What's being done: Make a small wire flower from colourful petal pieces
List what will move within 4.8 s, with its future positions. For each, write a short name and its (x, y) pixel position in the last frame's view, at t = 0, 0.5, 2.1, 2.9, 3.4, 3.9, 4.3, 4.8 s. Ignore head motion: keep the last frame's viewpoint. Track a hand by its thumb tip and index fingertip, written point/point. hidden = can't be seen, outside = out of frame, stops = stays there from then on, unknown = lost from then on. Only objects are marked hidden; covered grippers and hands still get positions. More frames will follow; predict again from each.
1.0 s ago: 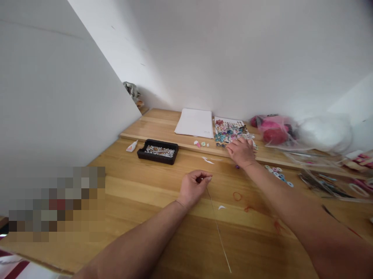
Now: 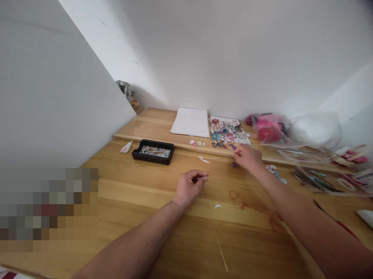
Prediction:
white outline petal piece: hidden hidden hidden (211, 157) (199, 169) stops
white outline petal piece: hidden hidden hidden hidden hidden hidden (225, 139) (231, 159)
left hand: (207, 177)/(208, 176) (207, 177)/(208, 177) (206, 177)/(207, 177) (202, 170)/(205, 173) (204, 170)/(202, 176) stops
right hand: (235, 154)/(235, 155) (230, 143)/(230, 144) unknown

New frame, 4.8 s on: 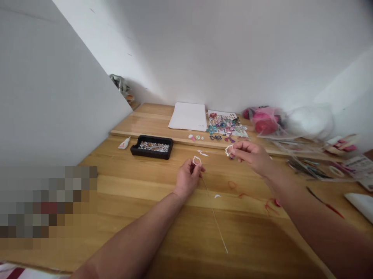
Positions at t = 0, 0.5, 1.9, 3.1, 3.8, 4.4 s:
thin gold wire: (213, 211) (217, 218) (217, 216) hidden (222, 221) (222, 222)
white outline petal piece: (197, 161) (207, 169) (223, 180) (226, 177) (228, 178) (224, 180)
white outline petal piece: (230, 151) (234, 175) (228, 185) (232, 188) (235, 196) (234, 194)
left hand: (202, 164)/(200, 167) (215, 172)/(209, 174) (222, 187)/(221, 188) (225, 186)/(221, 182) (230, 191)/(227, 187) (232, 194)/(226, 189)
right hand: (230, 149)/(231, 151) (238, 178)/(232, 178) (226, 188)/(223, 182) (240, 176)/(227, 181) (230, 184)/(230, 187) (230, 184)/(227, 187)

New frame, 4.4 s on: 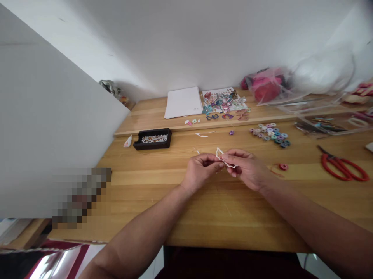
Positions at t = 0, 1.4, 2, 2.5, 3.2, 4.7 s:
white outline petal piece: (230, 164) (229, 156) (227, 163) (225, 162) stops
left hand: (227, 164)/(222, 162) (223, 162)/(219, 161) (223, 160)/(219, 161) (220, 157)/(215, 159) (220, 156)/(215, 159) (222, 159)/(217, 161)

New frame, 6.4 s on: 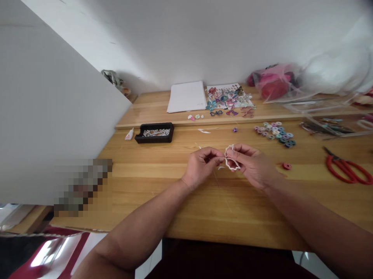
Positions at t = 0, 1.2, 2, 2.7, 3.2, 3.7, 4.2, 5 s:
white outline petal piece: (230, 150) (219, 150) (218, 148) (220, 149) (220, 149) (220, 152) (218, 148) (221, 168)
white outline petal piece: (233, 164) (227, 161) (228, 158) (229, 158) (228, 159) (227, 163) (226, 160) (225, 169)
left hand: (225, 158)/(223, 159) (222, 152)/(219, 154) (222, 151)/(218, 154) (225, 156)/(219, 154) (225, 158)/(219, 154) (226, 158)/(219, 154) (223, 157)/(215, 150) (224, 166)/(217, 155)
right hand: (228, 152)/(230, 155) (223, 157)/(225, 159) (227, 154)/(227, 156) (224, 156)/(226, 157) (225, 156)/(226, 157) (223, 157)/(225, 159) (224, 156)/(221, 154) (224, 166)/(221, 167)

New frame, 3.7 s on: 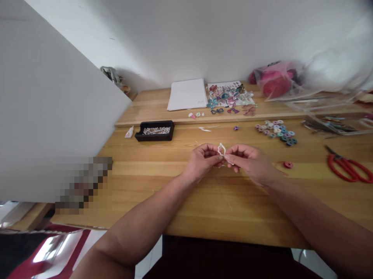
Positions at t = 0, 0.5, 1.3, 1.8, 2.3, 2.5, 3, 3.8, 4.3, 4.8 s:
white outline petal piece: (221, 150) (219, 146) (222, 166) (230, 149) (228, 149) (232, 150) (232, 151) (226, 155) (232, 157) (234, 152)
white outline petal piece: (228, 161) (228, 158) (226, 167) (228, 165) (227, 167) (230, 167) (228, 162) (227, 160) (233, 169) (235, 155)
left hand: (227, 156)/(220, 152) (224, 155)/(216, 149) (226, 164)/(218, 153) (220, 158)/(226, 154) (221, 160)/(230, 159) (220, 160)/(229, 161) (219, 157)/(222, 157) (214, 152)/(215, 152) (221, 164)/(230, 167) (217, 156)/(215, 156)
right hand: (224, 155)/(226, 157) (226, 154)/(222, 152) (225, 164)/(222, 165) (226, 155)/(226, 159) (226, 157)/(229, 162) (227, 156)/(228, 161) (224, 157)/(227, 159) (233, 159)/(220, 154) (230, 158)/(231, 163) (226, 158)/(229, 161)

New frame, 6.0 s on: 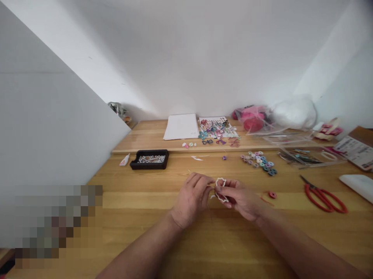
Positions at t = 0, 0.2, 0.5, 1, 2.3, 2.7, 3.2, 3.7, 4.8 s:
white outline petal piece: (222, 198) (222, 197) (217, 194) hidden (224, 186) (224, 190) (225, 195) (221, 197) (226, 192)
left hand: (210, 187)/(215, 186) (210, 187)/(214, 190) (210, 189)/(212, 193) (215, 192)/(210, 193) (209, 188)/(212, 192) (217, 195)/(211, 195) (209, 190)/(215, 194) stops
right hand: (215, 188)/(220, 192) (216, 188)/(221, 192) (216, 191)/(220, 195) (221, 194)/(215, 193) (215, 189)/(219, 192) (223, 195)/(215, 197) (218, 183)/(216, 193) (215, 189)/(219, 192) (226, 173)/(215, 193)

